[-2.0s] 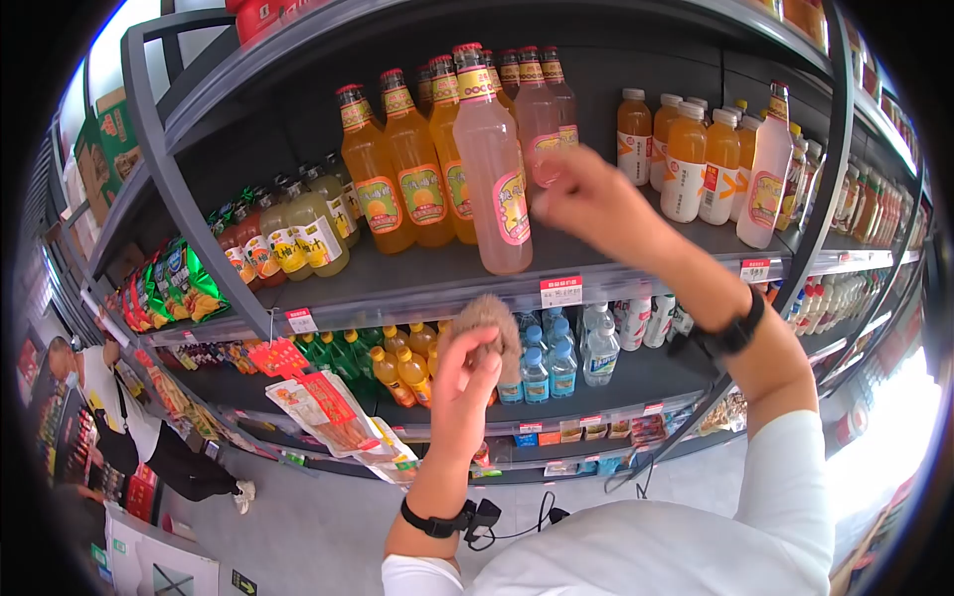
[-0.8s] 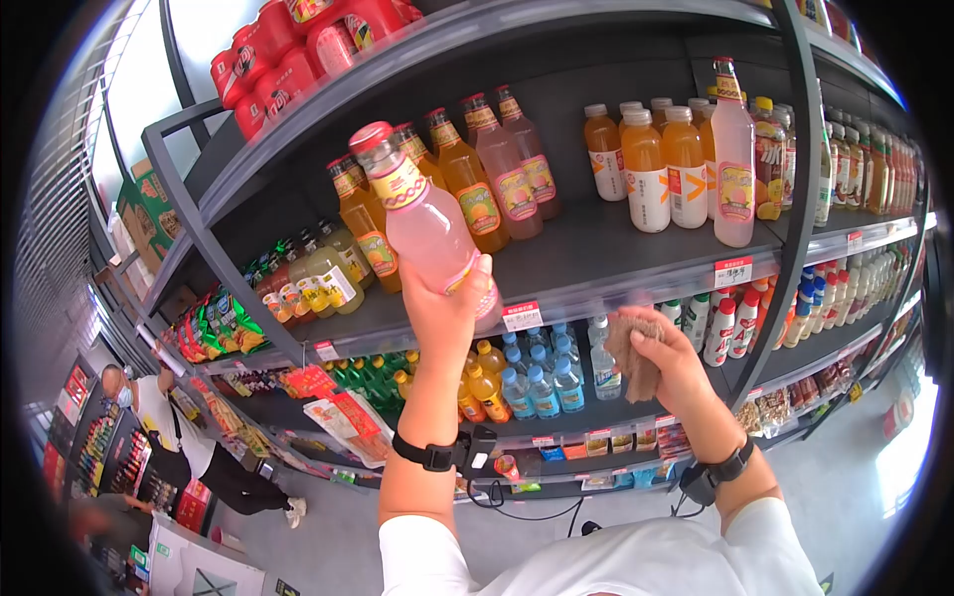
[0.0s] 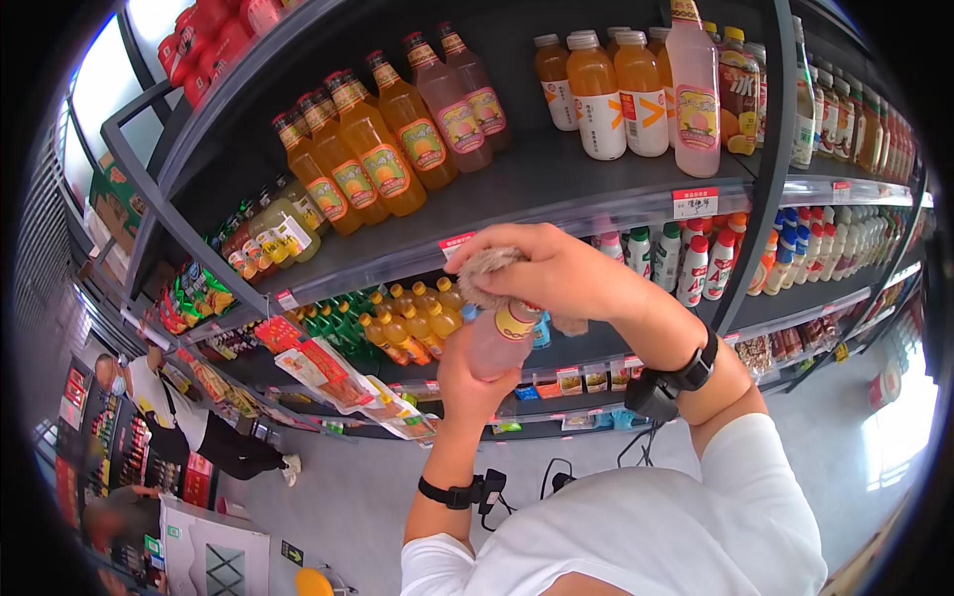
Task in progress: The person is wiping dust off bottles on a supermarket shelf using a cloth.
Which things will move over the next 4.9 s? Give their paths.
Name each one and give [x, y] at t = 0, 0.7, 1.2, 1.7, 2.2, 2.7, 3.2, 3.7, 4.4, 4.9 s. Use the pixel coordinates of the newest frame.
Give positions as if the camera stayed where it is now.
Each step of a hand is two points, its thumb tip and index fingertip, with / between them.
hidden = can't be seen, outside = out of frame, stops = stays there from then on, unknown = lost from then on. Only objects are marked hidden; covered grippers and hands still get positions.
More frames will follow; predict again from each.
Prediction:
brown cleaning cloth: [492, 273] hidden hidden [542, 377] [453, 331] [372, 286] [347, 215] [382, 192] stops
pink drink glass bottle: [499, 335] [509, 350] [505, 369] [492, 365] [504, 343] [505, 126] [516, 106] [511, 102] [516, 90] [516, 83]
left hand: [517, 362]/[478, 324] [540, 389]/[520, 345] [531, 420]/[527, 362] [517, 414]/[523, 349] [554, 391]/[515, 305] [374, 309]/[377, 279] [346, 223]/[352, 201] [384, 193]/[386, 179] [385, 198]/[387, 185] [387, 202]/[389, 186]
right hand: [482, 279]/[457, 265] [502, 291]/[471, 256] [516, 302]/[493, 316] [528, 324]/[510, 288] [469, 333]/[488, 297] [454, 22]/[478, 17] [464, 41]/[490, 38] [462, 39]/[493, 28] [514, 128]/[543, 110] [510, 119]/[538, 109]

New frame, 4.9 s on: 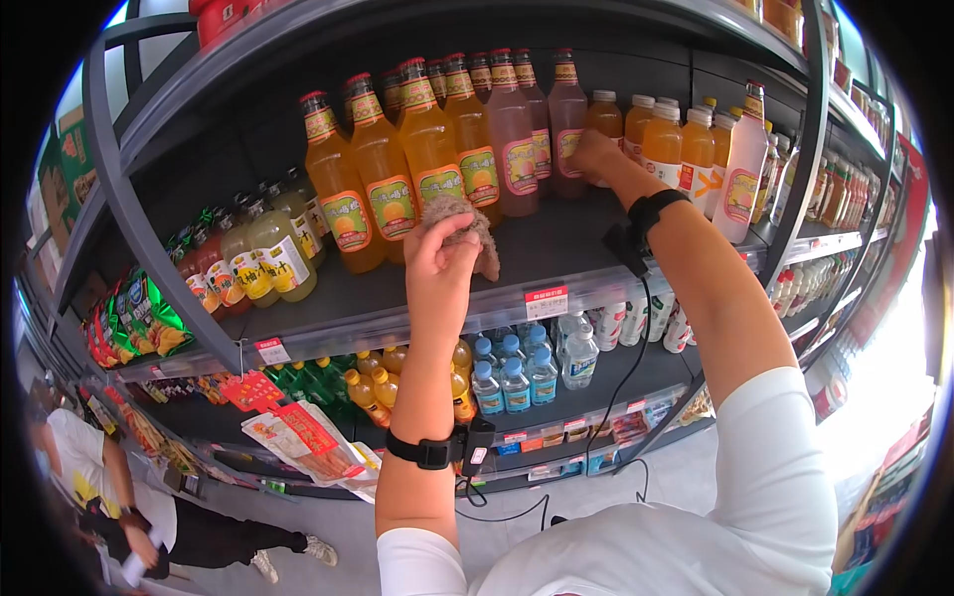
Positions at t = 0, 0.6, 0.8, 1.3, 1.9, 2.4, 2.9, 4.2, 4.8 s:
brown cleaning cloth: [462, 228] [482, 208] [623, 206] [778, 211] [755, 202] [801, 219] [742, 379] [705, 387] [759, 379]
pink drink glass bottle: [742, 171] [742, 171] [742, 171] [749, 172] [732, 167] [783, 171] [704, 342] [660, 392] [732, 421]
left hand: [473, 237]/[468, 218] [491, 225]/[485, 206] [610, 236]/[610, 209] [725, 295]/[705, 246] [725, 299]/[705, 253] [732, 302]/[711, 248] [724, 414]/[710, 330] [673, 457]/[663, 394] [734, 473]/[743, 442]
right hand: [559, 167]/[583, 161] [563, 184]/[554, 153] [625, 251]/[607, 167] [775, 191]/[769, 185] [736, 174]/[741, 156] [785, 199]/[800, 172] [720, 393]/[720, 334] [682, 411]/[723, 375] [787, 356]/[764, 365]

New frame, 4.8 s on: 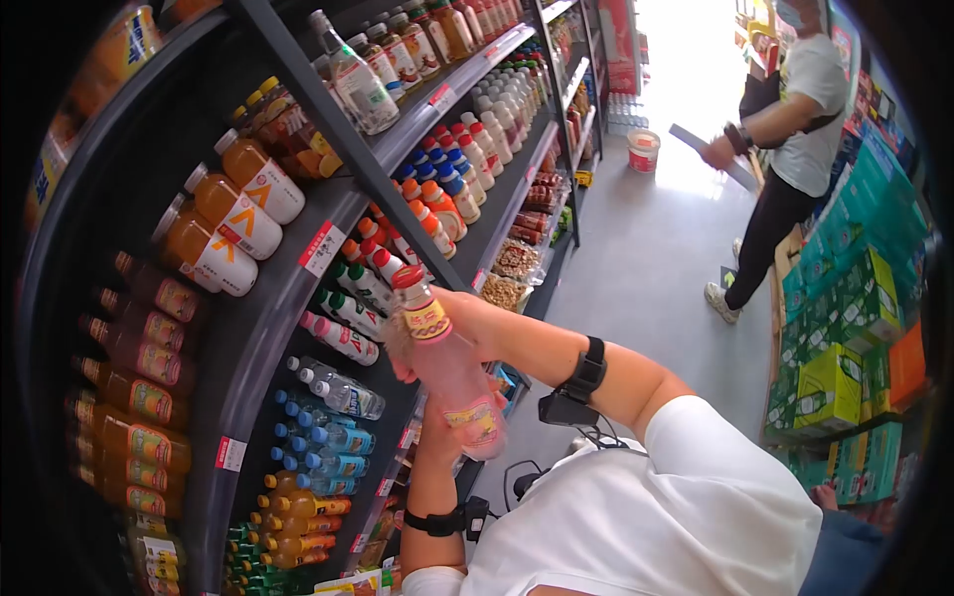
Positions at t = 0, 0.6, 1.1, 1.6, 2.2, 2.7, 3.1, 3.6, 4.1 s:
brown cleaning cloth: [398, 343] [414, 297] [416, 346] [345, 354] [229, 366] [174, 338] [174, 318] [167, 326] [169, 428]
pink drink glass bottle: [450, 370] [381, 322] [349, 350] [358, 362] [168, 316] [145, 339] [153, 322] [151, 325] [136, 331]
left hand: [486, 425]/[481, 375] [435, 345]/[380, 320] [407, 377]/[348, 343] [404, 393]/[334, 357] [285, 464]/[198, 463] [283, 507]/[224, 500] [271, 524]/[224, 518] [247, 527]/[201, 522] [160, 513]/[127, 514]
right hand: [409, 285]/[396, 320] [408, 317]/[399, 282] [398, 352]/[378, 318] [368, 417]/[357, 341] [179, 359]/[173, 285] [136, 354]/[148, 305] [142, 337]/[154, 308] [139, 344]/[153, 314] [139, 450]/[129, 391]

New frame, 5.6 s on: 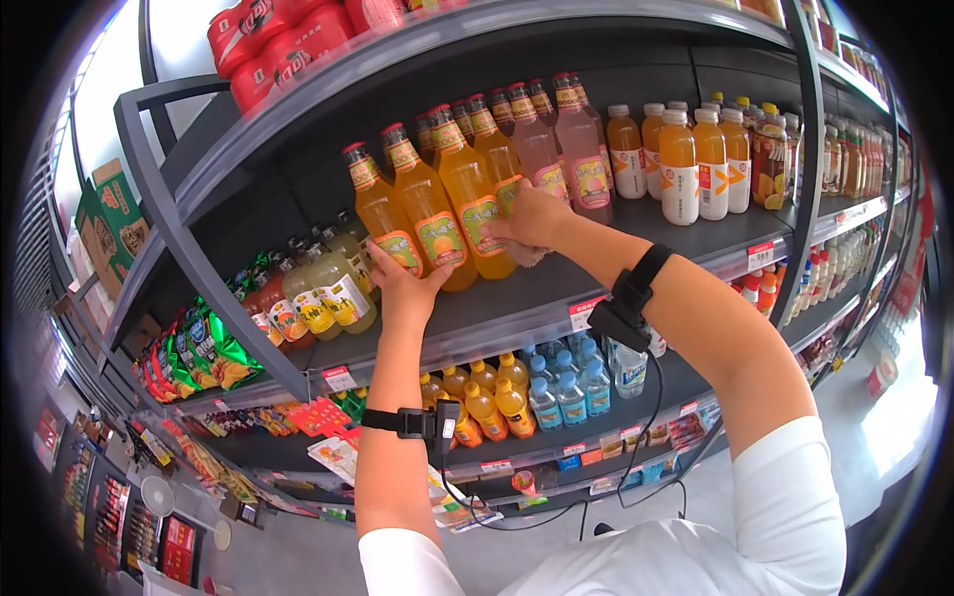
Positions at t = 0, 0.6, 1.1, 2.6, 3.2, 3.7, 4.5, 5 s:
brown cleaning cloth: [525, 250] [529, 251] [583, 265] [638, 206] [545, 165] [502, 143] [550, 141] [551, 157]
pink drink glass bottle: [583, 153] [583, 153] [583, 153] [616, 160] [627, 178] stops
orange drink glass bottle: [499, 167] [499, 167] [499, 167] [499, 167] [499, 167] [508, 185] [543, 196] [487, 209]
left hand: [451, 268]/[365, 242] [446, 269]/[365, 239] [447, 267]/[368, 242] [485, 237]/[426, 195] [506, 246]/[455, 205] [492, 272]/[443, 230] [566, 252]/[501, 207] [532, 259]/[490, 238]
right hand: [483, 237]/[527, 193] [485, 238]/[526, 195] [557, 249]/[559, 251] [607, 182]/[628, 169] [514, 138]/[524, 121] [462, 128]/[480, 112] [498, 117]/[514, 114] [505, 123]/[523, 126]

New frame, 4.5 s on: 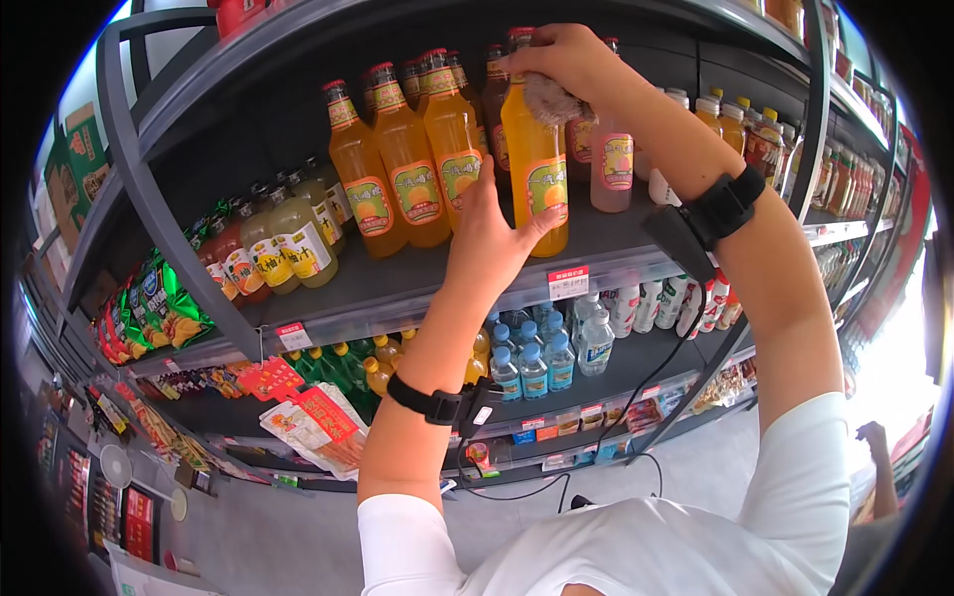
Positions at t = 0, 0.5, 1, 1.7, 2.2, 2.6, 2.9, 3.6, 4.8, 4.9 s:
brown cleaning cloth: [553, 98] [551, 115] [534, 123] [574, 129] [614, 135] [617, 137] [616, 138] [616, 139] [548, 134] [535, 135]
pink drink glass bottle: [580, 137] [580, 137] [536, 133] [560, 143] [595, 152] [598, 152] [599, 152] [598, 152] [542, 148] [532, 149]
orange drink glass bottle: [535, 155] [473, 162] [426, 171] [499, 156] [522, 146] [519, 138] [520, 137] [531, 130] [500, 128] [500, 128]
left hand: [554, 215]/[488, 161] [518, 217]/[473, 191] [477, 218]/[429, 199] [538, 206]/[492, 185] [557, 192]/[507, 169] [553, 179]/[499, 167] [554, 180]/[484, 150] [553, 200]/[556, 154] [529, 200]/[515, 177] [525, 205]/[506, 175]
right hand: [502, 65]/[518, 67] [509, 72]/[524, 81] [497, 91]/[531, 81] [537, 92]/[560, 82] [573, 98]/[590, 87] [575, 100]/[594, 84] [574, 100]/[595, 82] [576, 100]/[595, 83] [513, 97]/[546, 85] [501, 99]/[532, 80]

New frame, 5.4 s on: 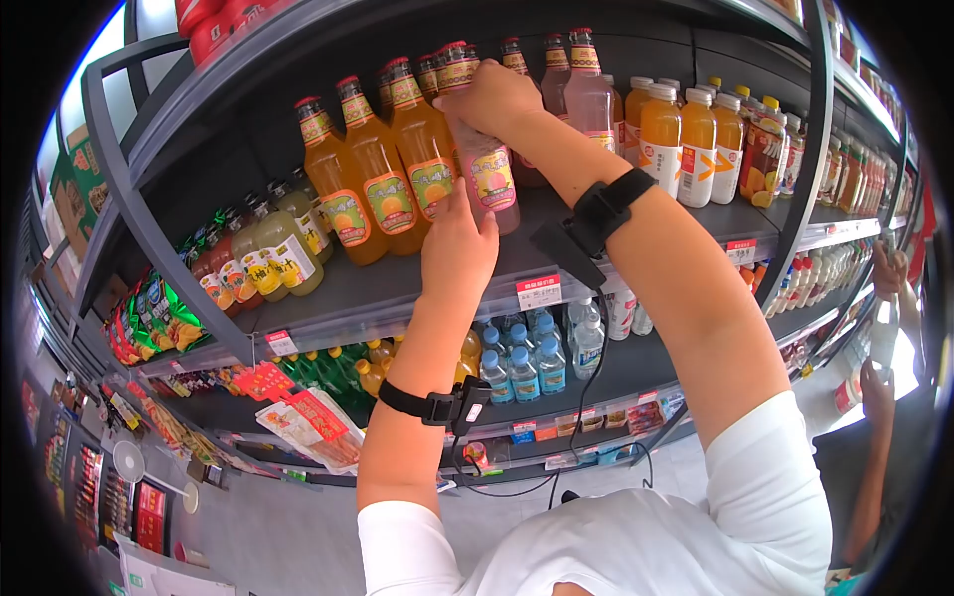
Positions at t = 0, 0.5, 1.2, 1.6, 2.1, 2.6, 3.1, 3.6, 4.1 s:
brown cleaning cloth: [477, 137] [511, 132] [600, 189] [562, 194] [559, 191] [580, 175] [579, 135] [578, 101] [572, 104]
pink drink glass bottle: [556, 89] [556, 89] [556, 89] [556, 89] [556, 89] [556, 89] [572, 107] [580, 125] [578, 128]
pink drink glass bottle: [589, 116] [589, 116] [566, 132] [524, 136] stops
left hand: [487, 214]/[456, 181] [491, 222]/[461, 187] [508, 226]/[491, 174] [508, 228]/[487, 177] [514, 234]/[489, 179] stops
right hand: [439, 107]/[486, 81] [457, 94]/[502, 60] [560, 166]/[579, 142] [522, 172]/[546, 145] [517, 172]/[547, 141] [547, 167]/[560, 145] [533, 62]/[559, 72] [539, 64]/[565, 68] [533, 71]/[559, 66]

